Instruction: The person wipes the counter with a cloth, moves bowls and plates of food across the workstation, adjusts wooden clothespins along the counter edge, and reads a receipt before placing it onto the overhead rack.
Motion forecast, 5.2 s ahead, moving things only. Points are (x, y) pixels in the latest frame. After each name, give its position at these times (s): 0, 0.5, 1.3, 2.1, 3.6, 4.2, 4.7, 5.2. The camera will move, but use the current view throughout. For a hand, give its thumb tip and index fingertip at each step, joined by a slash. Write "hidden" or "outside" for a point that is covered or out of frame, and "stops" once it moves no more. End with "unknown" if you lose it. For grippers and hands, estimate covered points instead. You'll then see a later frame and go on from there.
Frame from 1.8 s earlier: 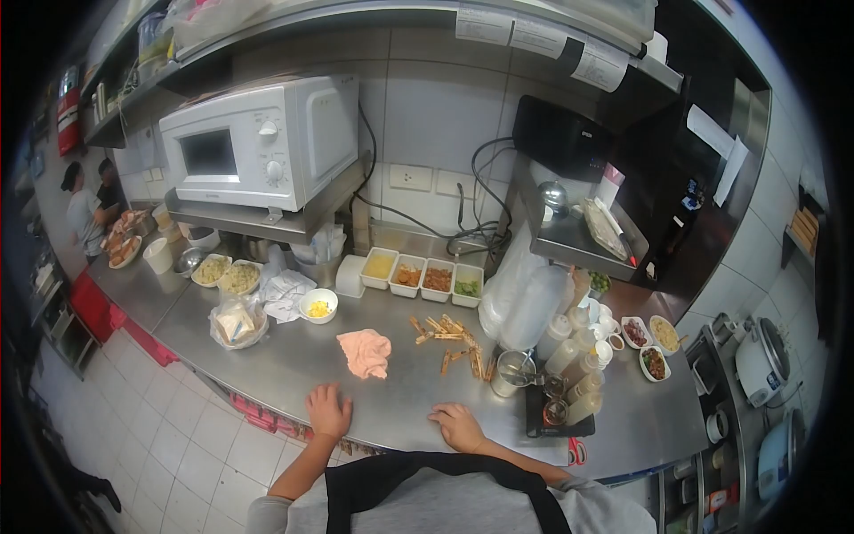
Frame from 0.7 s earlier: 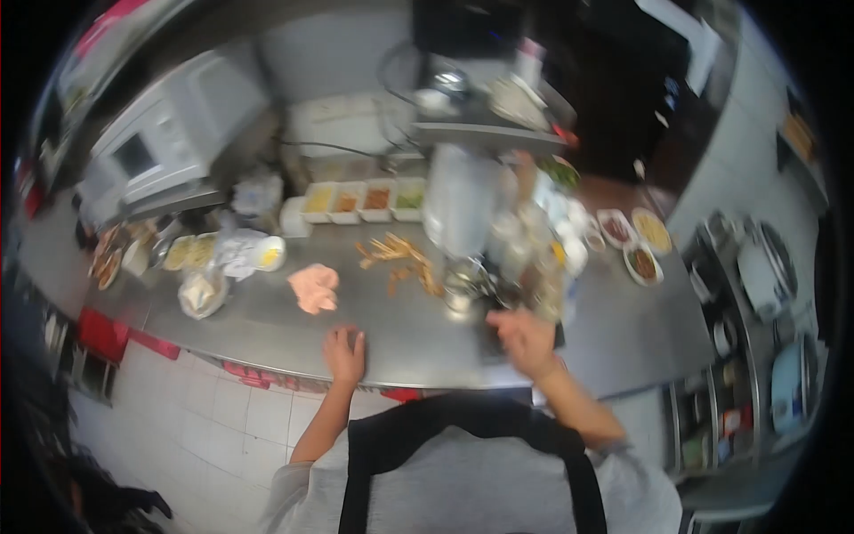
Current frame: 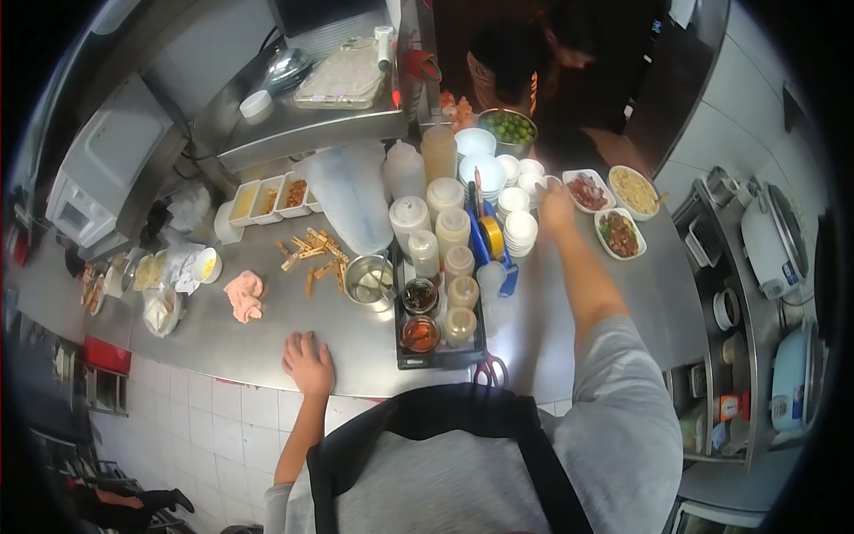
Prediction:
squeeze bottle of dark sauce: (410, 223) (410, 223) (410, 223) (494, 87) (567, 228) (571, 238) (464, 179) (411, 224)
small white sauce cup: (547, 187) (544, 193) hidden hidden (545, 211) (545, 211) hidden hidden
left hand: (322, 348)/(309, 334) (322, 348)/(309, 332) (323, 349)/(309, 335) (320, 351)/(303, 339) (319, 349)/(303, 338) (319, 350)/(302, 338) (319, 354)/(301, 342) (265, 361)/(251, 353)
right hand: (542, 204)/(538, 191) (536, 190)/(539, 187) (490, 193)/(485, 181) (510, 90)/(523, 49) (578, 224)/(579, 218) (557, 247)/(575, 229) (462, 205)/(483, 155) (408, 226)/(406, 193)

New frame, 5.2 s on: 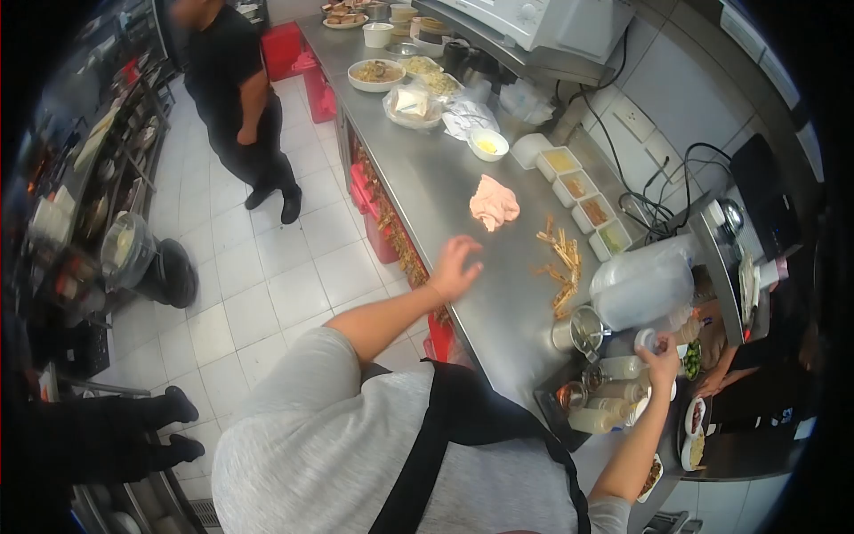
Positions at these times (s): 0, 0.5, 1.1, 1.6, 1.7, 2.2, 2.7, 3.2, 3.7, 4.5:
pink cloth: (494, 202) (494, 202) (494, 202) (494, 202) (494, 202) (494, 202) (490, 195) (494, 191) (518, 236) (498, 233)
white bowl of stir-fried noodles: (376, 73) (376, 73) (375, 73) (350, 102) (363, 112) (420, 155) (428, 147) (456, 167) (473, 183) (468, 192)
left hand: (478, 266)/(477, 247) (358, 98)/(351, 104) (368, 87)/(364, 93) (319, 124)/(325, 128) (326, 136)/(336, 144) (393, 176)/(396, 168) (384, 155)/(396, 166) (414, 170)/(425, 181) (442, 196)/(442, 187) (436, 190)/(436, 192)
right hand: (645, 347)/(662, 332) (641, 320)/(645, 318) (499, 296)/(515, 285) (464, 205)/(445, 208) (458, 185)/(427, 193) (441, 136)/(452, 130) (497, 186)/(493, 186) (502, 188)/(500, 176) (526, 230)/(528, 226) (483, 229)/(485, 226)

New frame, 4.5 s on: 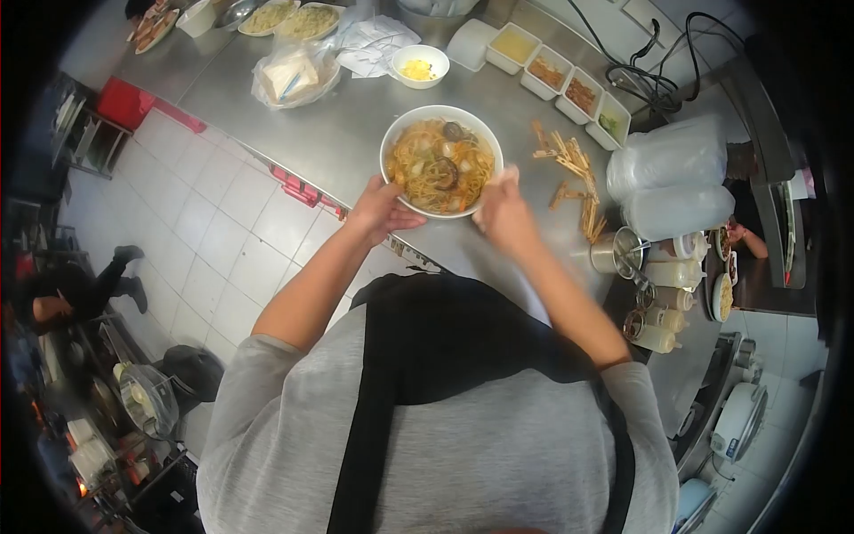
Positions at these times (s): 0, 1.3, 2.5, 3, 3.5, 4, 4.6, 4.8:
pink cloth: (499, 191) (508, 178) (530, 223) stops
white bowl of stir-fried noodles: (440, 162) (448, 158) (490, 139) stops
left hand: (402, 185)/(398, 179) (424, 195)/(417, 193) (424, 192)/(417, 169) (429, 196)/(418, 171) (429, 199)/(419, 174) (431, 199)/(422, 172) (433, 205)/(423, 172) (435, 207)/(425, 175)
right hand: (486, 205)/(486, 198) (499, 198)/(498, 185) (593, 105)/(594, 100) (579, 95)/(577, 90) (596, 85)/(595, 81) (511, 105)/(503, 102) (597, 123)/(599, 124) (594, 125)/(592, 124)

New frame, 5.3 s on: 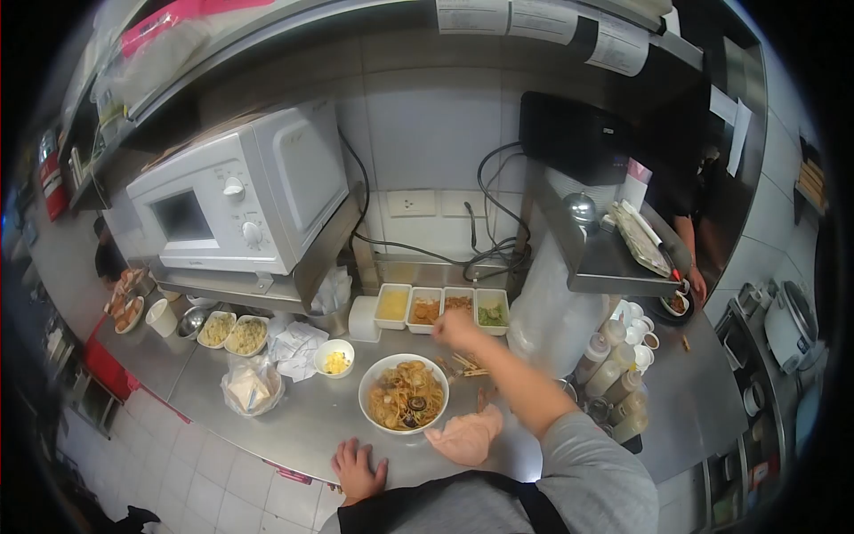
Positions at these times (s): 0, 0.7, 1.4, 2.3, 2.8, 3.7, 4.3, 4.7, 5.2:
white bowl of stir-fried noodles: (403, 394) (401, 397) (365, 460) (526, 446) (708, 449) (684, 413) stops
wooden clothespin: hidden hidden hidden hidden hidden hidden (470, 387) (545, 431) (682, 453)
left hand: (385, 464)/(369, 449) (381, 420)/(375, 410) (339, 495)/(330, 474) (443, 476)/(443, 441) (479, 469)/(478, 437) (438, 451)/(424, 432) (483, 406)/(473, 402) (522, 438)/(519, 430) (596, 489)/(601, 481)
right hand: (442, 337)/(436, 334) (403, 378)/(403, 375) (421, 458)/(411, 470) (601, 431)/(562, 422) (736, 468)/(726, 450) (702, 426)/(692, 427) (698, 435)/(685, 433) (644, 486)/(641, 482) (656, 464)/(661, 456)

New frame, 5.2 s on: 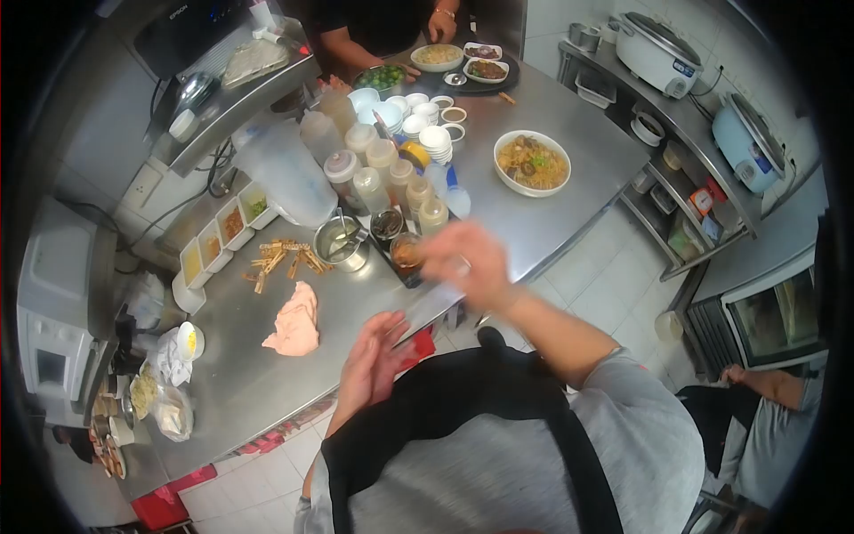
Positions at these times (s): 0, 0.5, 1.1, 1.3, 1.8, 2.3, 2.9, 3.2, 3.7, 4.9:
pink cloth: (294, 322) (294, 322) (294, 322) (294, 322) (294, 322) (294, 322) (208, 348) (229, 365) (232, 357) (232, 357)
wooden clothespin: (416, 251) (554, 137) (547, 126) (544, 122) (535, 110) (535, 110) (535, 110) (535, 110) hidden hidden
wooden clothespin: (507, 99) (507, 99) (507, 99) (499, 93) (519, 214) (494, 155) (353, 344) (311, 317) stops
left hand: (371, 333)/(387, 315) (343, 336)/(327, 336) (357, 311)/(332, 314) (358, 310)/(329, 313) (360, 310)/(328, 315) (360, 314)/(333, 317) (230, 347)/(205, 349) (248, 336)/(234, 330) (285, 351)/(271, 340) (276, 374)/(263, 367)
right hand: (429, 269)/(426, 256) (555, 130)/(564, 127) (497, 106)/(498, 104) (507, 98)/(506, 95) (526, 205)/(520, 202) (501, 159)/(495, 151) (364, 342)/(345, 337) (350, 315)/(344, 310) unknown

